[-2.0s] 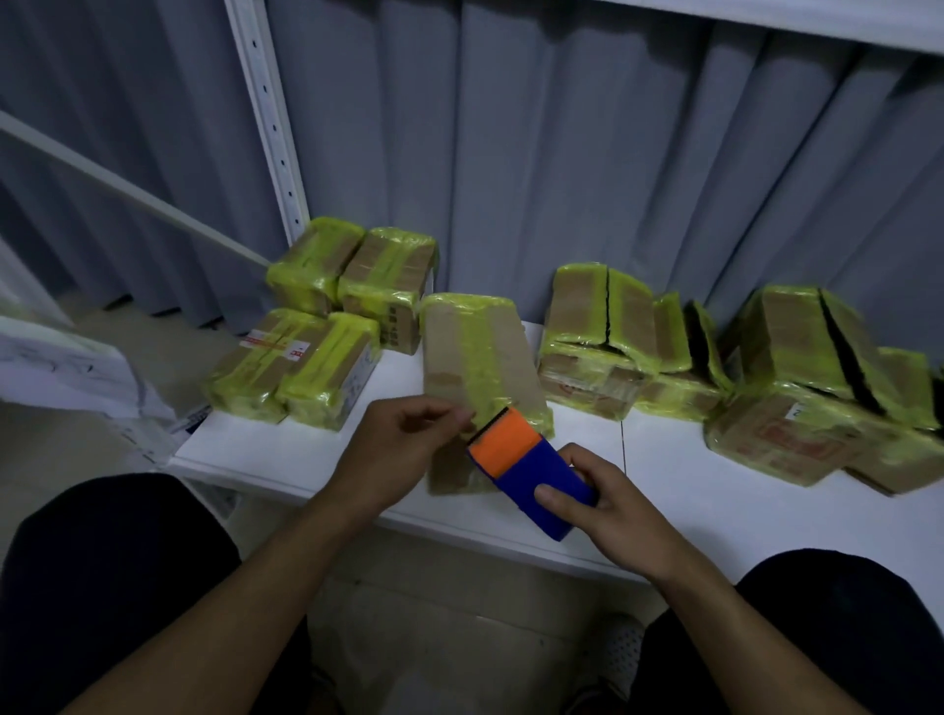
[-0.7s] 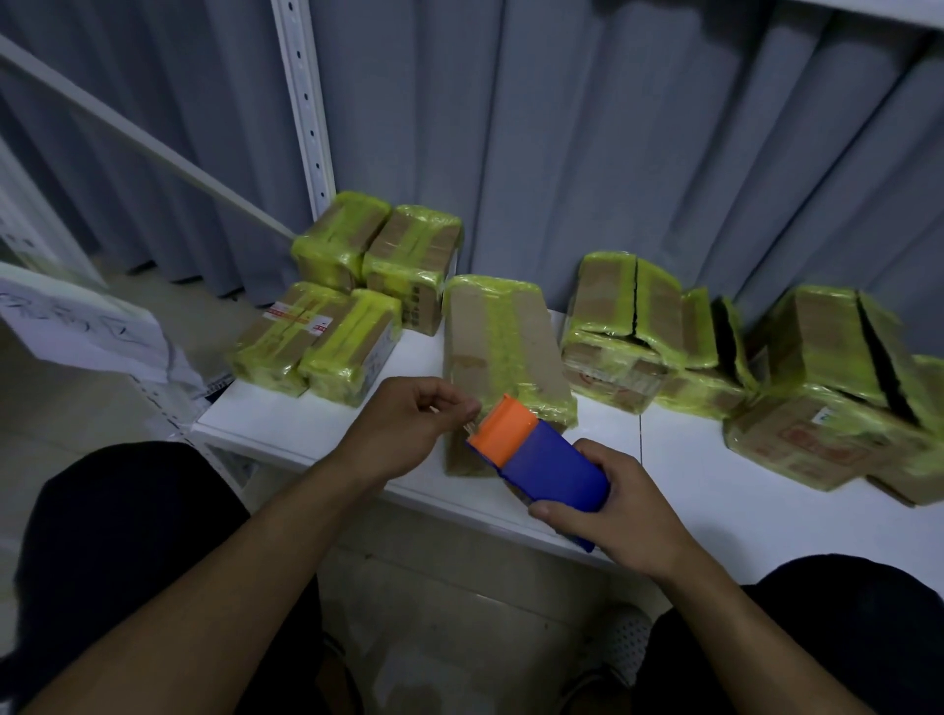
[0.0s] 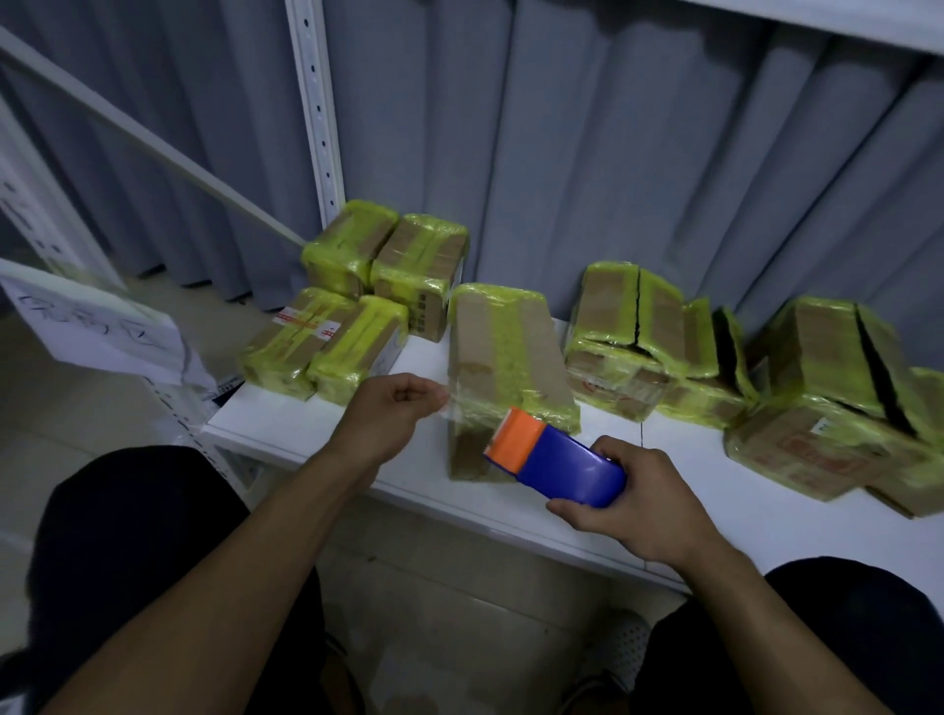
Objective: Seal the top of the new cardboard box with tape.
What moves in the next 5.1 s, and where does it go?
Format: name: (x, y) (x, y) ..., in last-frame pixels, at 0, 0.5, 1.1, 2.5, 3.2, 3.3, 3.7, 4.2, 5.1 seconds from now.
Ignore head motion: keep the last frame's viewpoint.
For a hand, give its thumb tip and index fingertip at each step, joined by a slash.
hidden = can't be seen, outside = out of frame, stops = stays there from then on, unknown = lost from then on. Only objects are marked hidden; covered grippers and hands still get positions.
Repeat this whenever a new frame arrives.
blue and orange tape dispenser: (553, 461) (518, 434) (518, 414) (531, 418) (565, 431) (563, 433) (563, 432) (561, 436) (563, 450)
left hand: (439, 392)/(442, 391) (421, 394)/(424, 400) (443, 400)/(445, 404) (481, 429)/(482, 399) (461, 430)/(485, 393) (461, 434)/(492, 403) (503, 436)/(505, 414) (485, 438)/(499, 409) (498, 451)/(503, 434)
right hand: (549, 513)/(578, 477) (512, 471)/(551, 439) (503, 428)/(547, 401) (518, 437)/(551, 402) (552, 450)/(591, 418) (551, 452)/(586, 417) (550, 448)/(584, 416) (546, 451)/(584, 422) (550, 467)/(611, 468)

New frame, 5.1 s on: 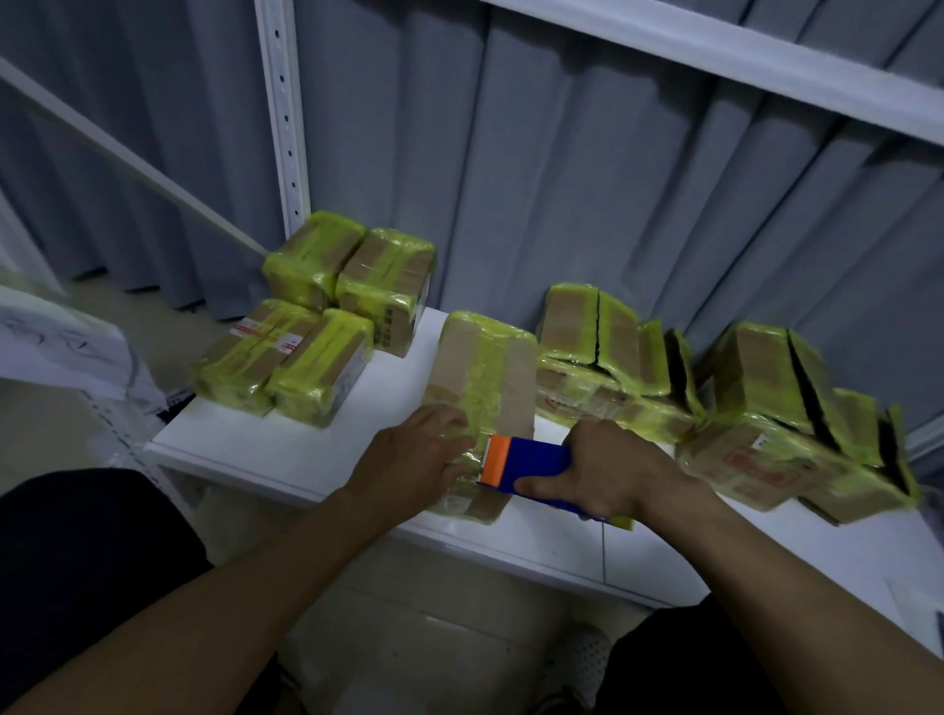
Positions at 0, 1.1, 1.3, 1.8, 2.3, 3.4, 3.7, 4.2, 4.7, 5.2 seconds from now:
blue and orange tape dispenser: (529, 467) (553, 477) (550, 479) (579, 492) (570, 495) (578, 530) (552, 512) (513, 493) (506, 472) (576, 401)
long yellow-taped cardboard box: (478, 401) (484, 398) (484, 398) (477, 401) (479, 401) (456, 400) (453, 397) (454, 390) (454, 385) (458, 374)
left hand: (466, 469)/(471, 452) (470, 467)/(484, 449) (486, 463)/(490, 453) (468, 454)/(475, 449) (503, 474)/(502, 459) (462, 475)/(468, 459) (466, 488)/(471, 453) (481, 489)/(475, 427) (486, 470)/(474, 419) (473, 432)/(461, 399)
right hand: (517, 485)/(575, 485) (538, 495)/(586, 486) (536, 493)/(582, 486) (567, 505)/(610, 502) (557, 509)/(594, 499) (569, 546)/(601, 536) (542, 520)/(572, 514) (498, 504)/(538, 499) (496, 480)/(533, 477) (561, 403)/(608, 426)

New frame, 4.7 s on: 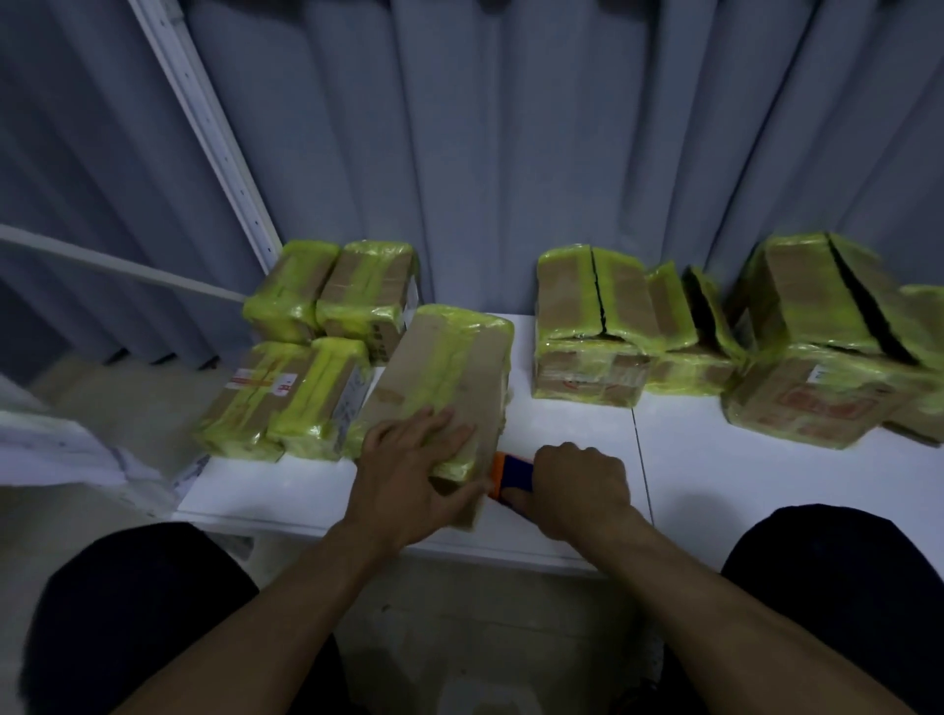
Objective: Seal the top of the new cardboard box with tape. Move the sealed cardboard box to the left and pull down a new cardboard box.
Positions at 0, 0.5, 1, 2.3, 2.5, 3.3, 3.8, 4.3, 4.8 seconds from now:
blue and orange tape dispenser: (516, 476) (570, 386) (540, 295) (655, 317) (637, 345) (689, 356) (566, 373) (549, 380) (540, 404)
long yellow-taped cardboard box: (440, 395) (444, 380) (453, 304) (444, 304) stops
wide yellow-taped cardboard box: (593, 324) (593, 324) (593, 324) (570, 383) (582, 408) (626, 459) (571, 481) (572, 478) (557, 482)
left hand: (487, 483)/(468, 428) (469, 442)/(452, 408) (484, 340)/(479, 325) (545, 423)/(546, 415) (583, 436)/(567, 390) (638, 487)/(628, 407) (553, 519)/(513, 425) (534, 507)/(487, 416) (473, 441)/(483, 420)
right hand: (506, 488)/(548, 475) (554, 392)/(612, 406) (529, 298)/(566, 314) (647, 303)/(663, 342) (629, 331)/(659, 376) (679, 350)/(702, 396) (563, 368)/(593, 406) (542, 367)/(575, 402) (528, 398)/(561, 421)

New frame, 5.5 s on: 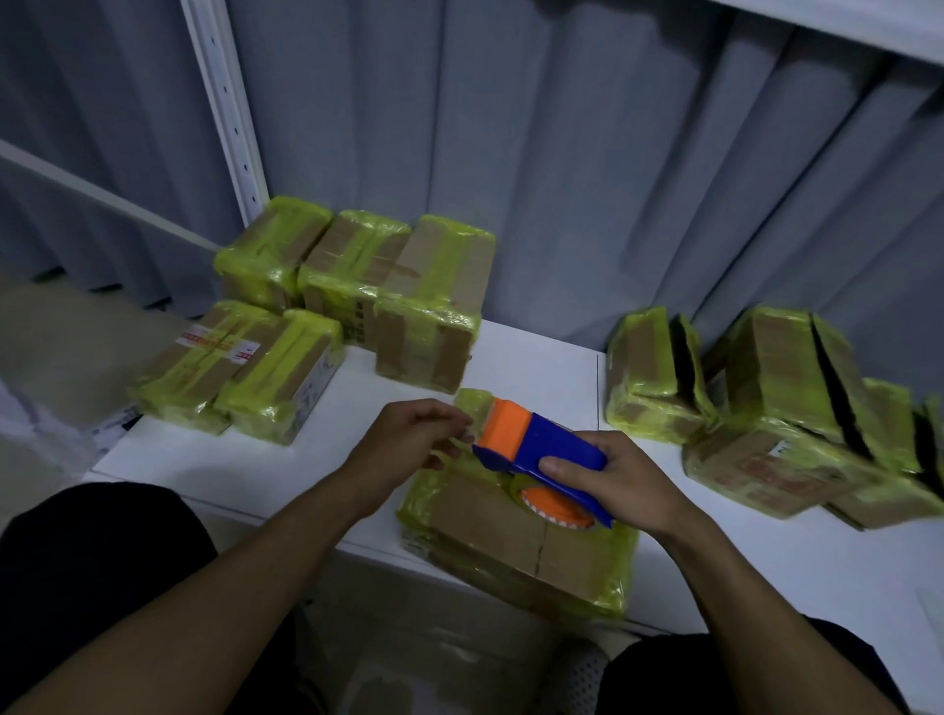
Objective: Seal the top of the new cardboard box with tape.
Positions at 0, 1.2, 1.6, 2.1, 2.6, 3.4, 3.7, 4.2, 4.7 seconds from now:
blue and orange tape dispenser: (541, 453) (536, 447) (518, 440) (504, 451) (506, 453) (529, 459) (530, 459) (577, 465) (523, 450)
wide yellow-taped cardboard box: (519, 516) (519, 516) (519, 516) (519, 516) (519, 516) (530, 516) (528, 515) (534, 511) (497, 500)
left hand: (458, 418)/(471, 421) (403, 382)/(399, 391) (380, 392)/(382, 403) (398, 451)/(392, 463) (412, 421)/(418, 435) (470, 511)/(479, 416) (483, 491)/(490, 411) (482, 489)/(492, 420) (434, 465)/(448, 411)
right hand: (542, 459)/(541, 461) (537, 451)/(548, 460) (512, 440)/(542, 452) (489, 449)/(524, 463) (488, 454)/(527, 454) (553, 458)/(545, 448) (555, 454)/(549, 446) (609, 454)/(601, 462) (532, 437)/(549, 458)

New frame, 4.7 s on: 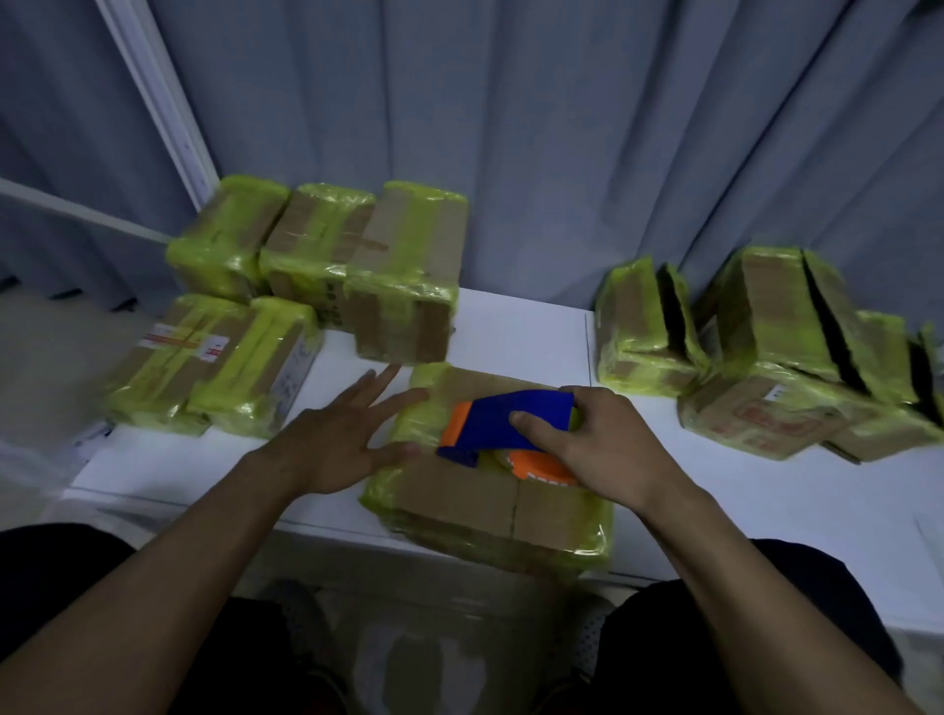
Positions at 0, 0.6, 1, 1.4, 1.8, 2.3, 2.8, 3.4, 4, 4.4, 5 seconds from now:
blue and orange tape dispenser: (510, 425) (484, 424) (492, 427) (544, 439) (485, 417) (490, 420) (536, 437) (537, 444) (579, 459) (540, 448) (584, 474)
wide yellow-taped cardboard box: (491, 475) (466, 473) (467, 471) (473, 467) (443, 450) (432, 446) (443, 448) (440, 446) (434, 443) (410, 434) (418, 426)
left hand: (420, 448)/(430, 390) (440, 469)/(419, 398) (440, 462)/(424, 398) (441, 463)/(426, 399) (399, 425)/(387, 364) (443, 455)/(420, 389) (446, 463)/(428, 395) (486, 489)/(463, 421) (477, 482)/(455, 409) (503, 504)/(468, 400) (496, 491)/(474, 401)
right hand: (518, 410)/(538, 430) (490, 410)/(511, 429) (499, 418)/(504, 402) (545, 433)/(557, 424) (477, 412)/(492, 398) (488, 410)/(502, 400) (542, 430)/(566, 454) (543, 436)/(564, 455) (587, 448)/(607, 471) (543, 440)/(566, 461) (597, 461)/(609, 478)

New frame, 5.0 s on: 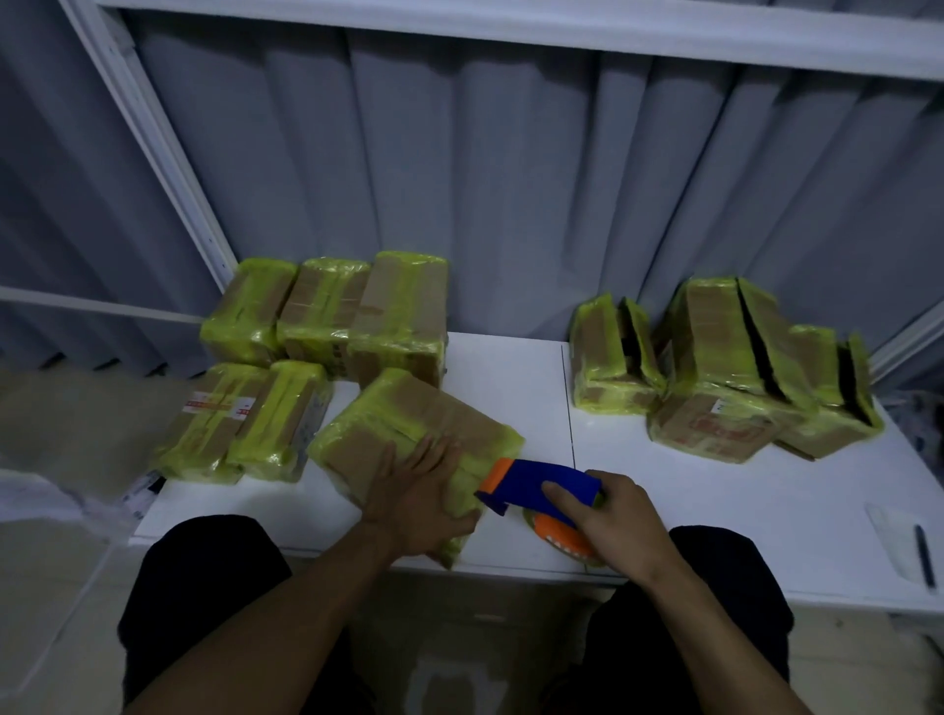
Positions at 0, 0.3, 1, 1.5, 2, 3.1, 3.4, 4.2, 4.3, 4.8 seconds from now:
blue and orange tape dispenser: (540, 491) (533, 504) (538, 517) (577, 558) (543, 540) (519, 520) (570, 521) (504, 541) stops
left hand: (479, 511)/(458, 437) (484, 527)/(477, 456) (472, 521)/(478, 456) (479, 520)/(480, 459) (509, 482)/(490, 476) (488, 479)/(487, 462) (463, 532)/(456, 473) (443, 499)/(453, 501) (436, 498)/(448, 501) (433, 498)/(448, 514)
right hand: (547, 480)/(560, 493) (534, 506)/(548, 519) (529, 500)/(560, 539) (568, 544)/(593, 582) (531, 527)/(557, 558) (516, 513)/(549, 536) (568, 513)/(595, 557) (510, 539)/(522, 562) (507, 537)/(517, 561) (505, 544)/(506, 559)

